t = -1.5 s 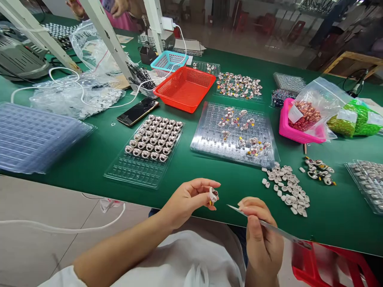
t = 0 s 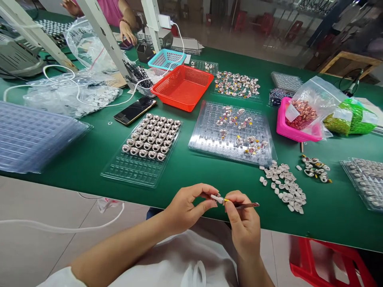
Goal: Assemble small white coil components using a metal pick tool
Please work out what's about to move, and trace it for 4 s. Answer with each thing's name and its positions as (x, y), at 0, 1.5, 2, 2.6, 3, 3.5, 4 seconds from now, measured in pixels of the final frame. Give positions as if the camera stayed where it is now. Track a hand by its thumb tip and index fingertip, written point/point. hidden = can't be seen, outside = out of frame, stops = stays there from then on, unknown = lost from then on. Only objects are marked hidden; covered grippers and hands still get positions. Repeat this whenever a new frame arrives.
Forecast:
small white coil component: (218, 199) (210, 206) (212, 206) (212, 205) stops
metal pick tool: (241, 207) (229, 202) (230, 204) (234, 207) (231, 215) (229, 213) hidden
left hand: (215, 202)/(218, 196) (204, 204)/(218, 200) (207, 204)/(217, 201) (210, 202)/(217, 200) (212, 203)/(219, 201) (219, 205)/(215, 203) (219, 206)/(218, 204)
right hand: (229, 200)/(226, 203) (219, 204)/(220, 212) (220, 205)/(220, 214) (218, 207)/(219, 210) (217, 211)/(215, 209) (216, 210)/(211, 208) (217, 208)/(210, 207)

